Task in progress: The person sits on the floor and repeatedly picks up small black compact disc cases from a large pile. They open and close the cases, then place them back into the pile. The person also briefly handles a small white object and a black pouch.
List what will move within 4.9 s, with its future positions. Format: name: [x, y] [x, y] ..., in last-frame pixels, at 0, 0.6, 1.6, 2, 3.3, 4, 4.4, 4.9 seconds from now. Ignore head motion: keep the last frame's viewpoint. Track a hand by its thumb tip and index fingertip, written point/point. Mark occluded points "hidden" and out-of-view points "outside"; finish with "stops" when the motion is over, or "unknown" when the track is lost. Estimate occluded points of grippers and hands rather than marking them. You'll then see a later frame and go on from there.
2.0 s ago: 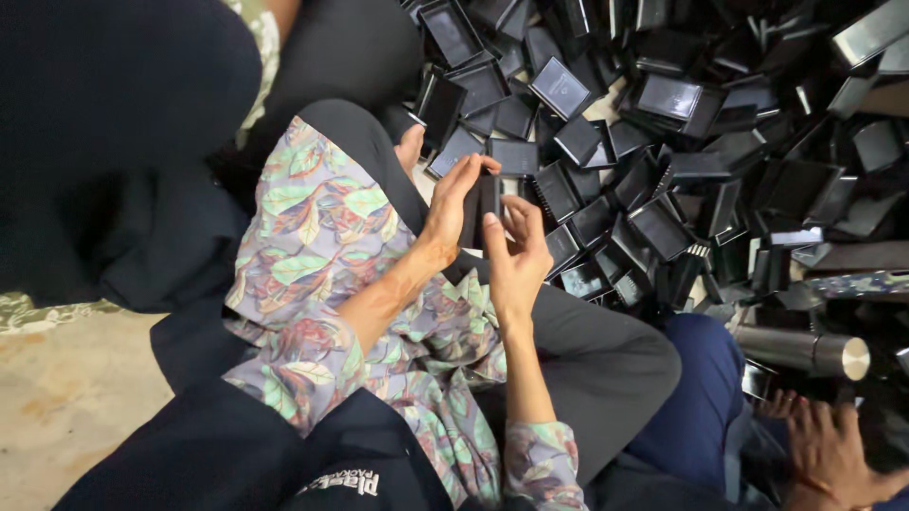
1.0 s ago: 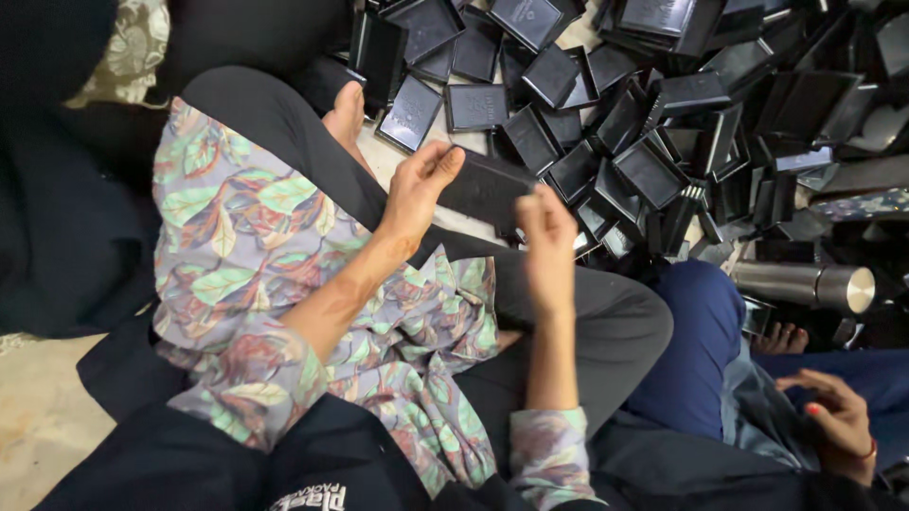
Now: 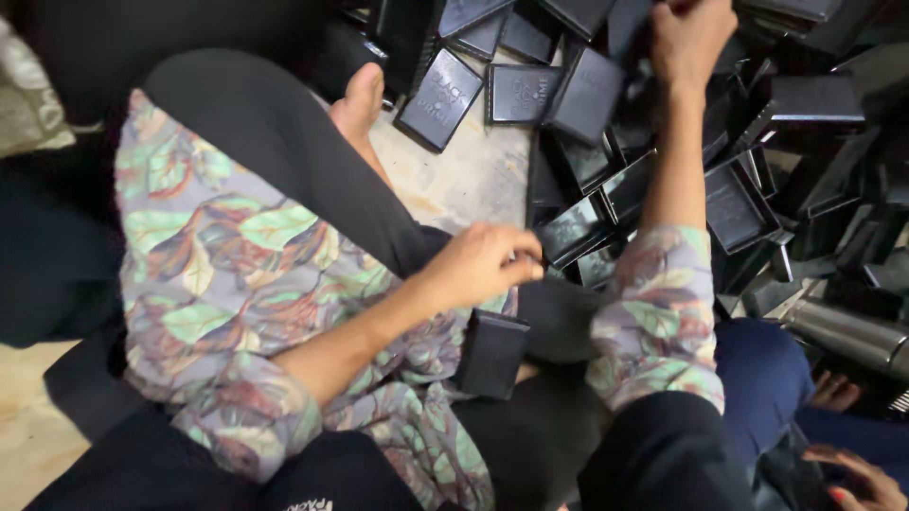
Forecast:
black plastic case: hidden [652, 241] [509, 184] [547, 204] [455, 346] stops
black plastic case: hidden hidden hidden hidden hidden [504, 191] [506, 203] [505, 213]
black plastic case: hidden hidden hidden hidden hidden [696, 33] [672, 31] [456, 161]
left hand: [539, 273]/[537, 258] [572, 149]/[591, 74] [469, 90]/[498, 109] [521, 123]/[548, 138] [514, 266]/[503, 245] [520, 142]/[538, 148] [528, 156]/[539, 162] [515, 143]/[540, 173]
right hand: outside [665, 221]/[645, 207] [508, 206]/[530, 176] [537, 193]/[555, 164] [626, 98]/[638, 96] unknown

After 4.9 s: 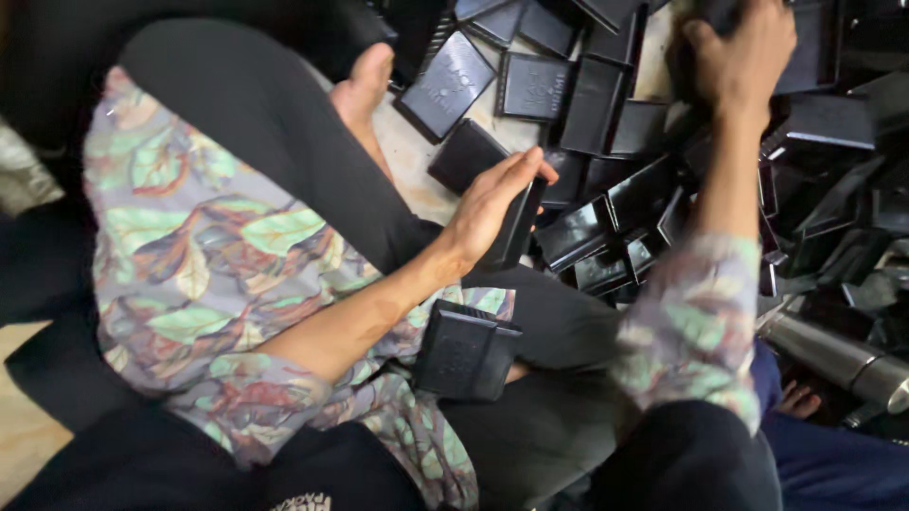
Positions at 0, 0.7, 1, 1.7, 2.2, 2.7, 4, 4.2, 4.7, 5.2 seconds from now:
black plastic case: [513, 220] [494, 300] [478, 336] [513, 315] [508, 501] [508, 478] stops
black plastic case: [467, 156] [467, 156] [467, 156] [467, 156] [467, 156] [472, 148] [523, 218] [515, 218] [498, 203] [589, 258]
left hand: [530, 153]/[551, 182] [523, 139]/[560, 161] [517, 128]/[563, 152] [530, 138]/[547, 148] [505, 139]/[503, 155] [464, 76]/[462, 89] [490, 124]/[550, 157] [485, 121]/[550, 156] [469, 101]/[526, 133] [543, 240]/[535, 211]
right hand: [696, 23]/outside [540, 200]/[570, 157] [547, 217]/[588, 176] [550, 256]/[592, 230] [570, 358]/[569, 324] [468, 186]/[497, 100] [515, 231]/[551, 214] [511, 230]/[540, 211] [494, 255]/[533, 215] [613, 293]/[628, 268]

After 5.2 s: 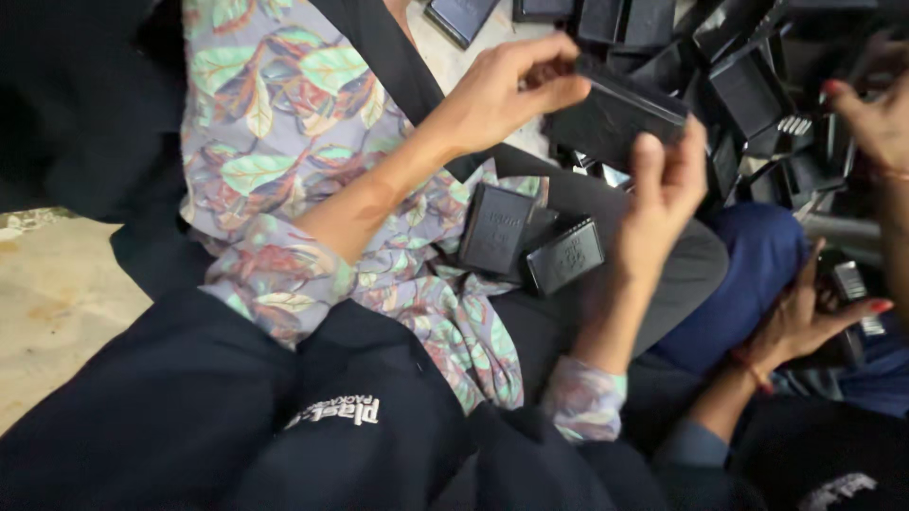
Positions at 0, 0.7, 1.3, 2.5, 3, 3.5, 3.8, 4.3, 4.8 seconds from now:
black plastic case: [497, 230] [485, 240] [521, 138] [676, 254] [524, 411] [517, 285] [473, 284] [462, 194] [476, 146]
black plastic case: [565, 257] [550, 282] [558, 214] hidden [660, 340] [567, 278] [536, 232] hidden hidden
left hand: [574, 92]/[562, 79] [523, 231]/[558, 198] [547, 91]/[551, 77] [658, 212]/[704, 114] [551, 370]/[599, 352] [540, 249]/[560, 224] [509, 245]/[538, 223] [468, 106]/[489, 112] [466, 111]/[494, 95]
right hand: [646, 146]/[658, 122] [563, 229]/[576, 195] [552, 155]/[574, 111] [595, 206]/[576, 176] [593, 258]/[579, 235] [573, 243]/[599, 215] [543, 206]/[572, 181] [500, 135]/[512, 99] [509, 96]/[526, 61]

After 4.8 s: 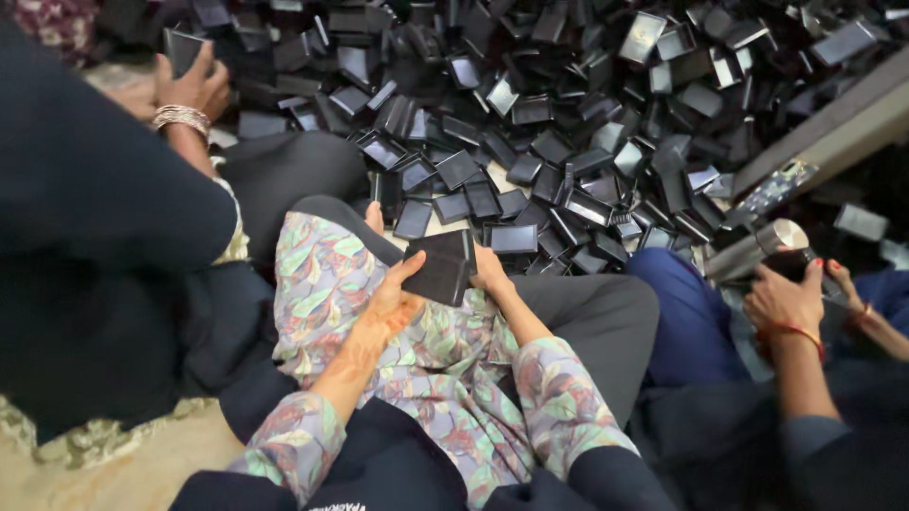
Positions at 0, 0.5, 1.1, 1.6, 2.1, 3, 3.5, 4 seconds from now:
black plastic case: [438, 270] [485, 237] hidden hidden hidden hidden hidden hidden
black plastic case: hidden hidden hidden hidden [437, 183] [445, 212] [446, 209] [476, 222]
left hand: [424, 250]/[438, 243] [479, 215]/[482, 188] [696, 320]/[707, 295] [444, 215]/[450, 219] [433, 188]/[444, 199] [436, 206]/[459, 211] [434, 209]/[453, 218] [470, 227]/[472, 238]
right hand: [455, 259]/[456, 238] [522, 243]/[507, 238] [518, 251]/[509, 254] [467, 217]/[476, 202] [479, 202]/[455, 168] [469, 238]/[470, 222] [453, 248]/[463, 211] [511, 221]/[499, 219]

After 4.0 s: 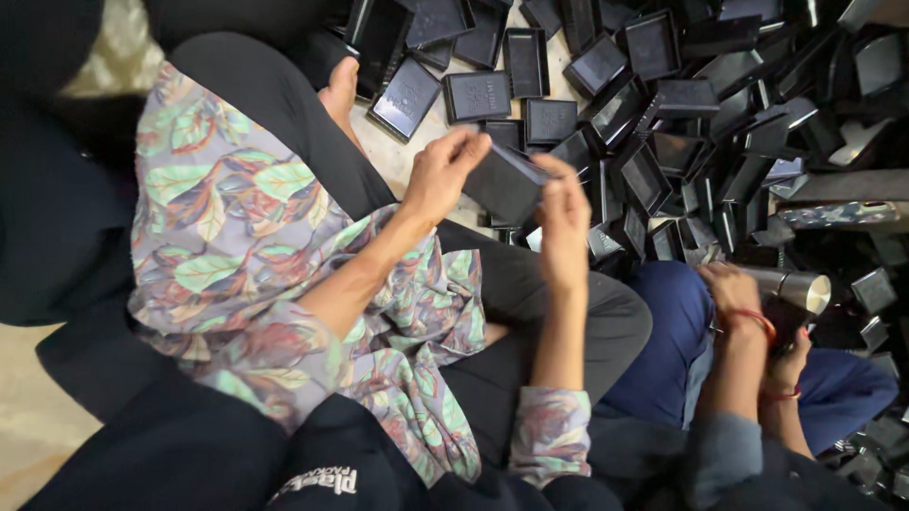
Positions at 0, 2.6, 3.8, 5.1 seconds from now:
black plastic case: [503, 182] [462, 327] stops
black plastic case: hidden [486, 197] [491, 165] [509, 180]
left hand: [488, 149]/[483, 157] [483, 157]/[504, 169] [477, 137]/[495, 143] [492, 137]/[485, 139]
right hand: [548, 178]/[534, 160] [654, 99]/[705, 58] [487, 182]/[512, 138] [526, 195]/[524, 189]

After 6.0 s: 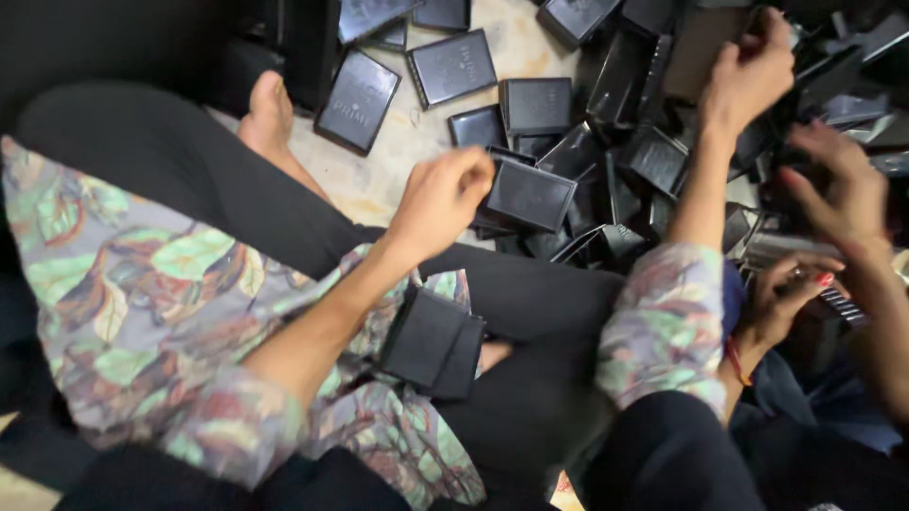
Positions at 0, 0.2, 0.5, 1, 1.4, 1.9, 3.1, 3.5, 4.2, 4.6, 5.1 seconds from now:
black plastic case: [706, 54] [698, 94] [629, 195] [510, 222] [504, 214] [462, 182] [481, 365] stops
black plastic case: hidden hidden hidden hidden hidden hidden [508, 200] [475, 178] [449, 178] [452, 175] [429, 179]
left hand: [484, 186]/[481, 176] [484, 137]/[479, 103] [420, 106]/[423, 90] [333, 57]/[353, 57] [395, 89]/[451, 101] [445, 137]/[477, 135] [495, 182]/[477, 158] [465, 139]/[474, 128] [411, 123]/[443, 132] [411, 120]/[443, 129] [400, 113]/[434, 125]
right hand: [771, 79]/[836, 51] [820, 240]/[819, 215] [676, 183]/[642, 153] [535, 184]/[521, 121] [498, 193]/[516, 146] [460, 185]/[480, 142] [539, 251]/[529, 188] [470, 239]/[505, 158] [452, 196]/[484, 152] [457, 196]/[484, 151] [447, 189]/[457, 144]

